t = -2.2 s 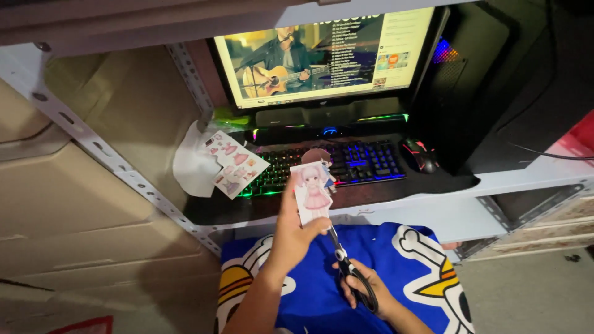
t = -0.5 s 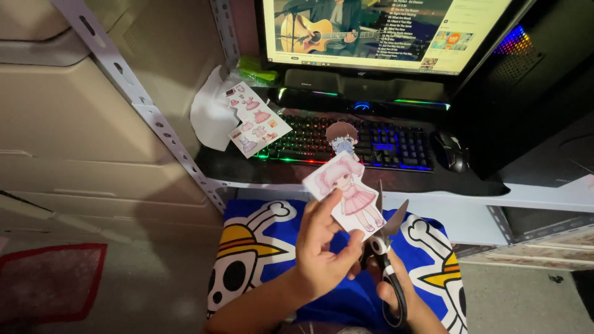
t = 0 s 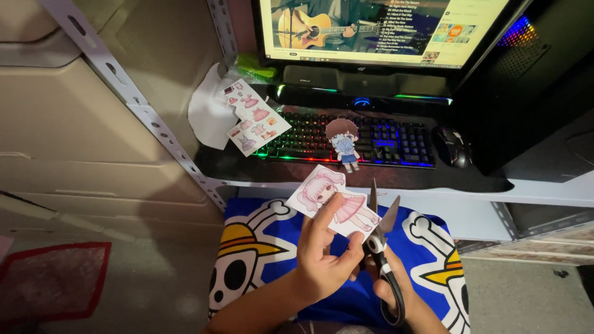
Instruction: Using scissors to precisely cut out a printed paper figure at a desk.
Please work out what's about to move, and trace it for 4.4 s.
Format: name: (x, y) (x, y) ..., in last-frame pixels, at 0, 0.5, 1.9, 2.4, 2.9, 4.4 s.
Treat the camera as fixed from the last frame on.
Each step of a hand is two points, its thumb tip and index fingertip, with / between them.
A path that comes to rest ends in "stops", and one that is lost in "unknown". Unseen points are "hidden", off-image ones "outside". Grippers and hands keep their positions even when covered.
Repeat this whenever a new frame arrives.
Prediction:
paper printout of girl in pink dress: (334, 202) (334, 205) (330, 205) (333, 200) (336, 194) (346, 191)
right hand: (381, 287)/(355, 237) (386, 286)/(353, 243) (385, 286)/(351, 243) stops

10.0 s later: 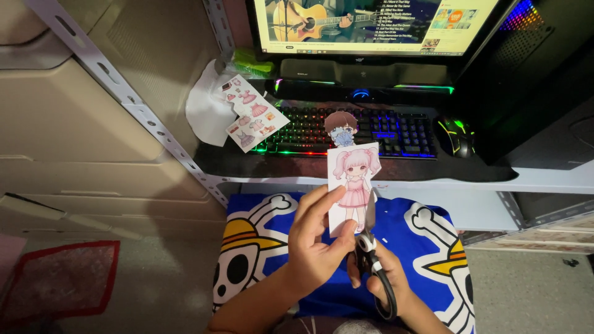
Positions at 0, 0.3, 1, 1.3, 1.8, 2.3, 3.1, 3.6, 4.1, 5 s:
right hand: (374, 283)/(347, 238) (374, 283)/(346, 235) (377, 286)/(346, 240) (377, 285)/(347, 240) (379, 286)/(341, 244) (378, 284)/(345, 250) (376, 281)/(346, 251) (377, 280)/(343, 245) (376, 277)/(344, 249) (374, 274)/(347, 250)

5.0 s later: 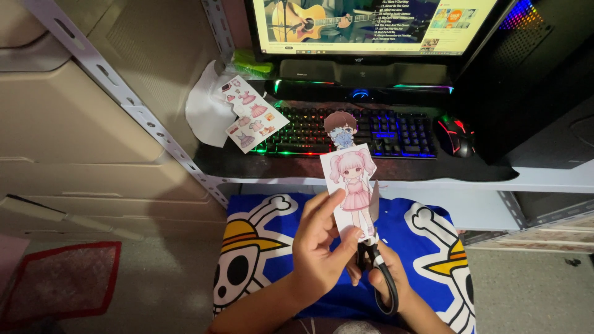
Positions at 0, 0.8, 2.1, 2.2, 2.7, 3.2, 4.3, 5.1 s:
paper printout of girl in pink dress: (352, 191) (340, 198) (337, 212) (337, 213) (340, 212) (340, 213) (353, 222) (353, 223)
left hand: (354, 230)/(341, 195) (344, 209)/(344, 203) (350, 220)/(351, 214) (350, 221)/(352, 215) (353, 221)/(356, 217) (354, 221)/(355, 213) (350, 231)/(358, 215) (351, 233)/(357, 214)

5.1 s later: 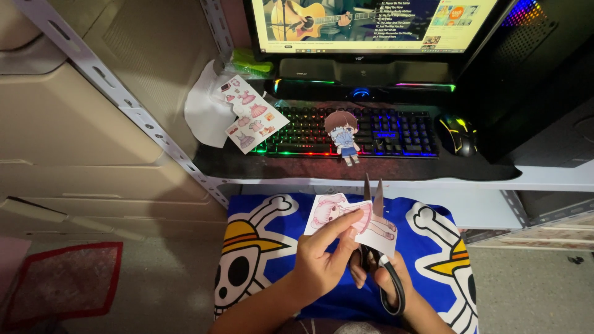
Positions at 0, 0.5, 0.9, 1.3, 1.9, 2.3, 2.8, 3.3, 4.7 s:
paper printout of girl in pink dress: (354, 224) (353, 223) (352, 222) (351, 223) (346, 220) (342, 202) (347, 205) (350, 206) (355, 209)
left hand: (352, 234)/(358, 214) (352, 232)/(359, 214) (350, 228)/(360, 212) (348, 228)/(358, 217) (359, 227)/(356, 216) (342, 215)/(344, 204) (354, 221)/(352, 204) stops
right hand: (381, 274)/(356, 260) (381, 273)/(361, 263) (381, 275)/(352, 251) (383, 277)/(350, 249) (379, 278)/(350, 255) (374, 283)/(347, 254) (379, 284)/(349, 243) (383, 286)/(353, 248) (387, 286)/(355, 254)

